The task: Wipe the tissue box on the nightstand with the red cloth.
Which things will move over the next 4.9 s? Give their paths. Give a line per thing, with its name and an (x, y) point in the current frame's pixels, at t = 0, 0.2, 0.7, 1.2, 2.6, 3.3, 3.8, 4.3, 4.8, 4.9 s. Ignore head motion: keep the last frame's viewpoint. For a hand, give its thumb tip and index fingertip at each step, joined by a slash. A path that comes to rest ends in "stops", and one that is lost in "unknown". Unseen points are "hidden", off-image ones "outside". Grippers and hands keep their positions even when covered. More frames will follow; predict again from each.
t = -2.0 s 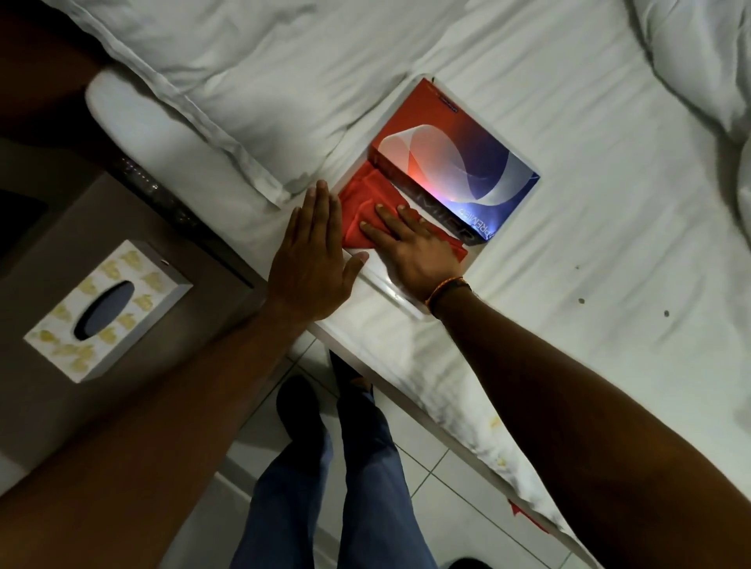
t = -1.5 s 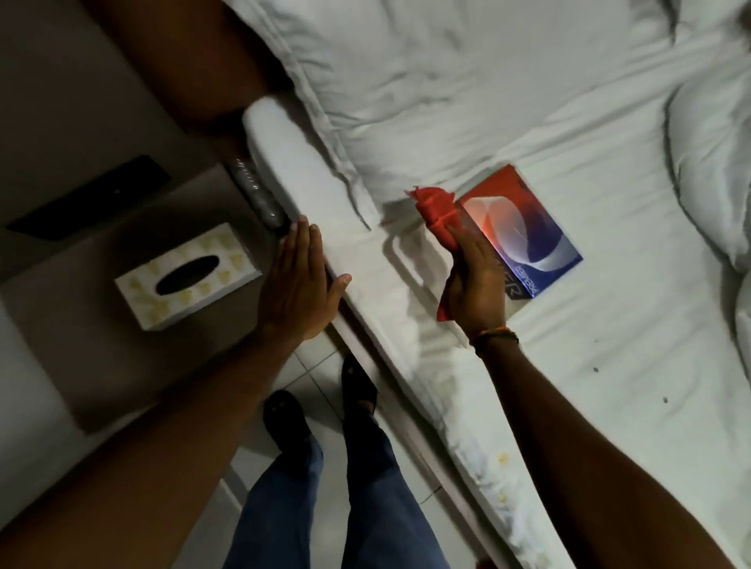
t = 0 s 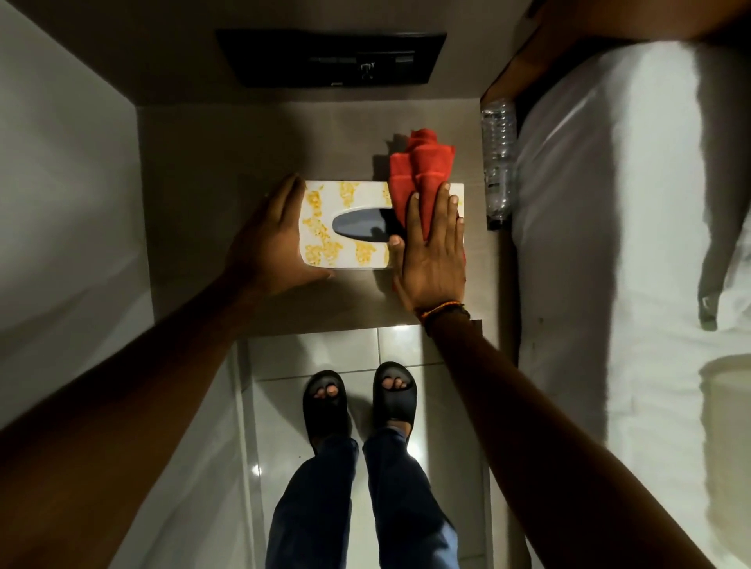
red cloth: (424, 194) (428, 195) (405, 194) (443, 189) (440, 184) (431, 187) (382, 195) (385, 204) (351, 201) (349, 202)
left hand: (334, 275)/(298, 184) (331, 273)/(297, 182) (334, 273)/(299, 182) (330, 272)/(297, 182) (331, 271)/(296, 181) (331, 271)/(297, 181) (336, 273)/(298, 180) (426, 231)/(407, 171) (362, 224)/(354, 171) (367, 227)/(353, 174)
right hand: (398, 236)/(421, 198) (410, 233)/(431, 197) (379, 230)/(401, 191) (434, 231)/(450, 187) (427, 235)/(444, 182) (421, 237)/(434, 186) (365, 224)/(383, 184) (435, 216)/(451, 179) stops

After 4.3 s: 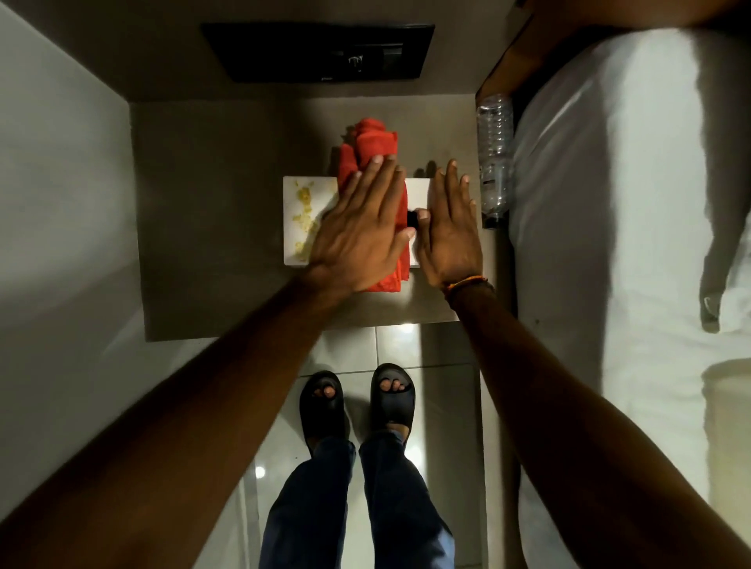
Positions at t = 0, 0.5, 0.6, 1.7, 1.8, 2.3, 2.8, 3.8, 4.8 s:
red cloth: (373, 199) (339, 196) (338, 197) (347, 195) (360, 195) (313, 189) (352, 189) (302, 189) (360, 191)
left hand: (415, 227)/(396, 165) (351, 220)/(342, 167) (356, 224)/(341, 169) (368, 222)/(369, 182) (381, 227)/(386, 185) (318, 217)/(314, 174) (361, 231)/(362, 173) (318, 221)/(307, 169) (379, 229)/(380, 180)

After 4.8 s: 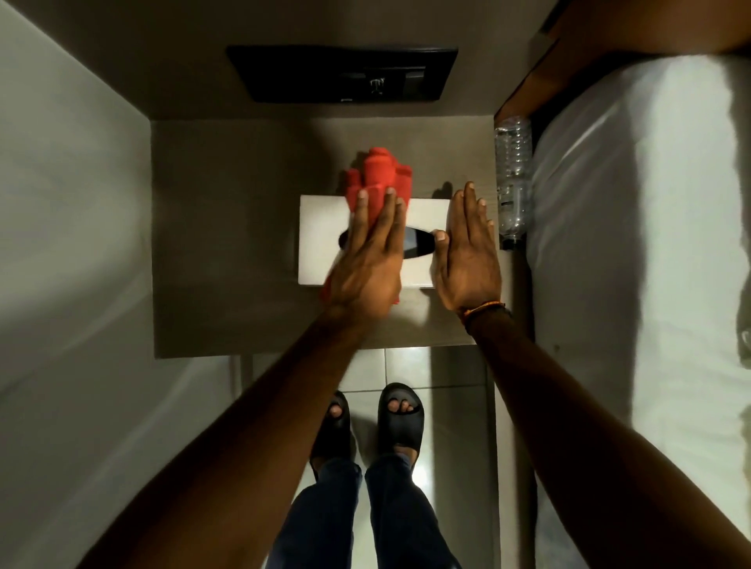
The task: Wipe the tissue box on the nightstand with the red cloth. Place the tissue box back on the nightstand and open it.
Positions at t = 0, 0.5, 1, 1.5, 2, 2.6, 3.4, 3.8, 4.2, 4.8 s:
red cloth: (377, 211) (325, 204) (403, 213) (399, 229) (404, 213) outside outside outside outside hidden
left hand: (395, 250)/(398, 201) (336, 245)/(327, 188) (439, 243)/(431, 195) (329, 245)/(308, 201) (331, 248)/(309, 201) (672, 340)/(653, 255) outside outside (550, 330)/(517, 257) (301, 252)/(296, 252)
right hand: (445, 233)/(463, 197) (444, 232)/(463, 195) (444, 231)/(461, 197) (402, 233)/(427, 191) (388, 263)/(389, 202) outside outside outside outside/(747, 331) (455, 250)/(456, 266)

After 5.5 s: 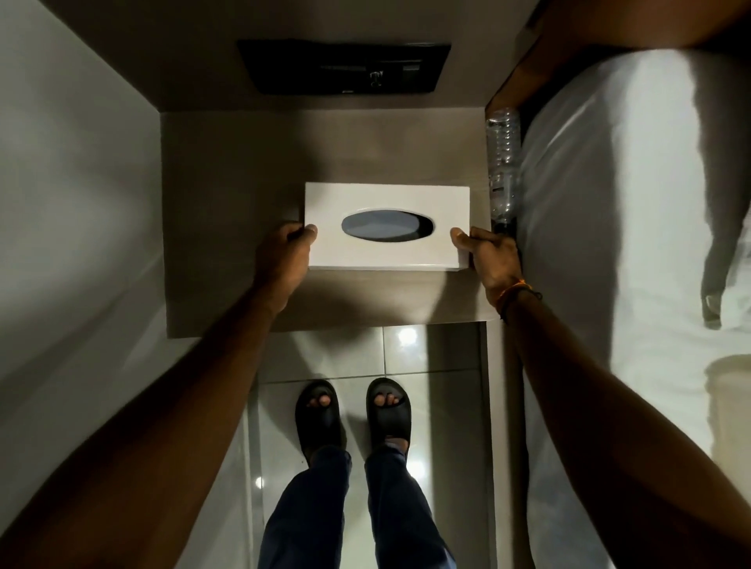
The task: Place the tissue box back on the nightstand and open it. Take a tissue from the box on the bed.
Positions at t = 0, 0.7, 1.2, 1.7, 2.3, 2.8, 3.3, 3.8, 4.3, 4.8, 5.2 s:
white plastic tissue box cover: (387, 225) (386, 227) (386, 226) (375, 244) (367, 188) (368, 160) (371, 165) stops
left hand: (312, 226)/(314, 240) (313, 217)/(305, 226) (311, 218)/(303, 225) (300, 233)/(292, 237) (280, 184)/(281, 199) (290, 171)/(291, 172) (296, 176)/(296, 177) (358, 172)/(333, 148) outside outside outside
right hand: (449, 235)/(450, 236) (451, 231)/(454, 237) (453, 230)/(455, 230) (450, 242)/(450, 248) (453, 176)/(452, 186) (434, 175)/(432, 174) (437, 177)/(436, 179) (488, 194)/(504, 185) outside outside outside

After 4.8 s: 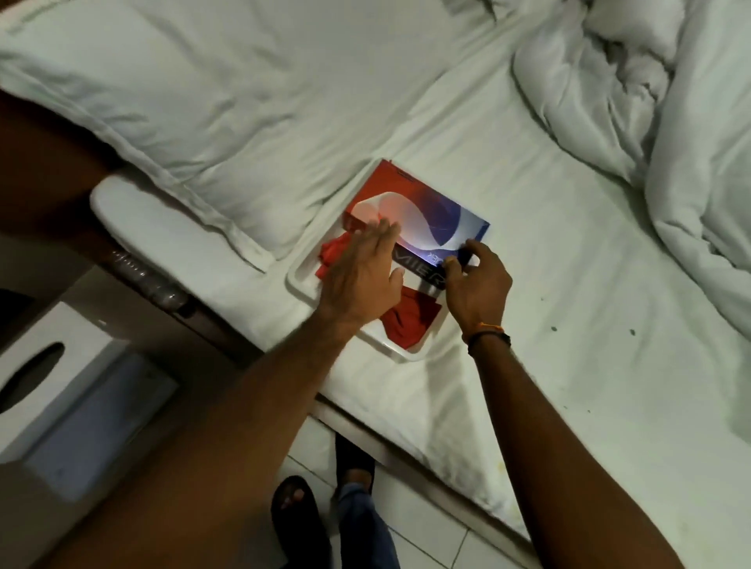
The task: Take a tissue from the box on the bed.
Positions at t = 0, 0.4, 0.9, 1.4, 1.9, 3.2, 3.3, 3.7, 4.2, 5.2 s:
red and blue Premier tissue carton: (418, 221) (416, 219) (415, 204) (414, 203) (420, 180) (395, 157) (396, 155) (396, 157) (382, 160) (389, 152)
stack of white tissues: hidden hidden hidden hidden hidden (412, 135) (410, 135) (408, 139) (391, 136) (404, 146)
left hand: (402, 271)/(391, 222) (446, 286)/(456, 211) (479, 234)/(469, 202) (476, 208)/(459, 184) (464, 190)/(436, 130) (375, 126)/(395, 97) (389, 142)/(400, 129) (402, 168)/(381, 150) (378, 159)/(365, 121) (399, 163)/(370, 116)
right hand: (448, 260)/(462, 247) (482, 245)/(480, 235) (486, 230)/(482, 219) (467, 227)/(473, 215) (455, 177)/(484, 162) (457, 119)/(451, 134) (455, 137)/(448, 137) (456, 166)/(475, 126) (421, 138)/(427, 126) (449, 124)/(442, 120)

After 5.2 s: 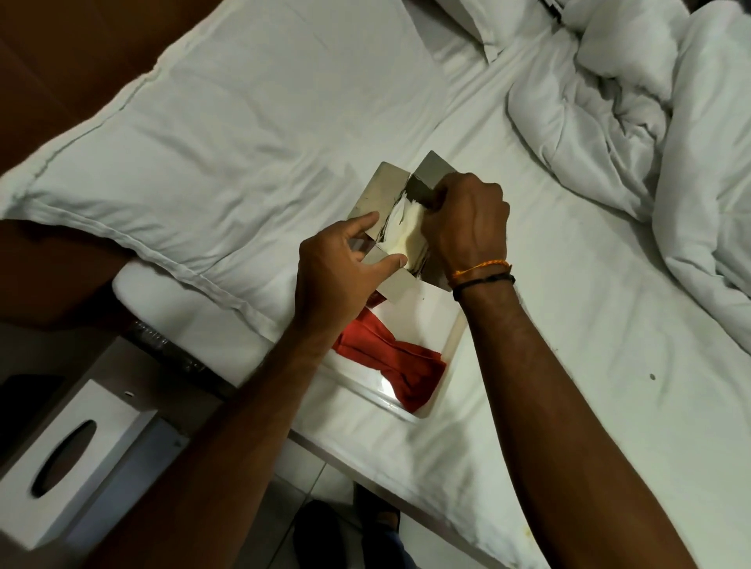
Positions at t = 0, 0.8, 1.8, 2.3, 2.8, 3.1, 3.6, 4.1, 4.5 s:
red and blue Premier tissue carton: (391, 235) (395, 245) (402, 247) (406, 256) (416, 261) (420, 263) (431, 271) (433, 271) (418, 278)
stack of white tissues: (405, 230) (419, 228) (437, 237) (433, 233) (448, 236) (452, 256) (478, 266) (547, 264) (558, 251)
left hand: (402, 258)/(370, 213) (415, 269)/(385, 224) (429, 270)/(397, 225) (428, 276)/(402, 232) (439, 276)/(407, 235) (445, 286)/(413, 241) (461, 299)/(437, 256) (479, 308)/(457, 266) (476, 334)/(470, 306)
right hand: (447, 210)/(440, 203) (420, 227)/(440, 219) (443, 213)/(469, 221) (427, 228)/(478, 220) (433, 245)/(486, 230) (450, 260)/(479, 259) (494, 270)/(496, 265) (599, 276)/(595, 261) (618, 275)/(627, 263)

